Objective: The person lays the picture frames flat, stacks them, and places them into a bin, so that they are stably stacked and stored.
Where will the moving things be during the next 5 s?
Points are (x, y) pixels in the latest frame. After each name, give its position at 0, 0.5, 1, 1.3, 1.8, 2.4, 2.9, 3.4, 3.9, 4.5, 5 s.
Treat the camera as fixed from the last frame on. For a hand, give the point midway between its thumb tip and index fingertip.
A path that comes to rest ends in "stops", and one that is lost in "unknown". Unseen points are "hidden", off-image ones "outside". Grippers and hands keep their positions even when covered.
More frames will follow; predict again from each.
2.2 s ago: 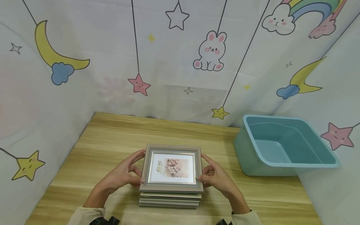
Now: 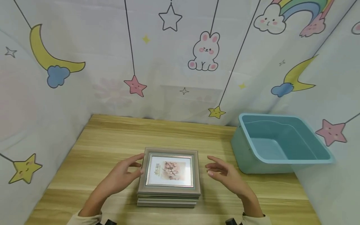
blue plastic bin: (279, 143) (279, 143) (279, 143) (278, 143) (255, 137) (227, 129) (226, 129) (208, 128) (188, 127) (178, 126) (175, 126)
left hand: (143, 161) (158, 159) (165, 166) stops
right hand: (205, 162) (255, 146) (285, 151) (281, 154) (254, 148) (225, 135) (258, 128) (236, 129) (216, 128) (206, 127) (203, 127)

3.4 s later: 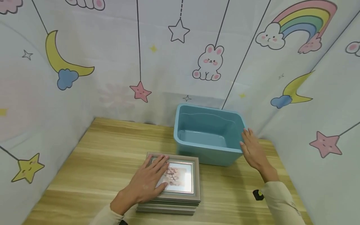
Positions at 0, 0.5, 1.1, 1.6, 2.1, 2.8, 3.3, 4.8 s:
blue plastic bin: (210, 134) (191, 132) (179, 132) (177, 131) (183, 129) stops
right hand: (237, 136) (217, 135) (208, 133) (205, 134) (219, 132) (193, 170) (189, 173) (199, 172)

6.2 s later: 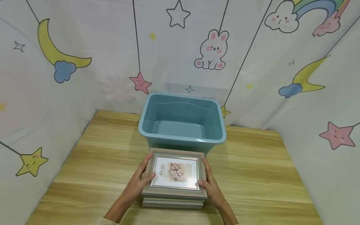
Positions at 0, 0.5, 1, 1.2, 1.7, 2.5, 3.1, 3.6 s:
stack of picture frames: (175, 178) (177, 181) (182, 176) (184, 168) (189, 134) (187, 100) (184, 116) (184, 120)
left hand: (152, 160) (153, 163) (151, 154) (150, 145) (150, 107) (160, 80) (162, 97) (162, 103)
right hand: (198, 166) (201, 168) (212, 157) (216, 147) (229, 110) (212, 84) (203, 101) (203, 107)

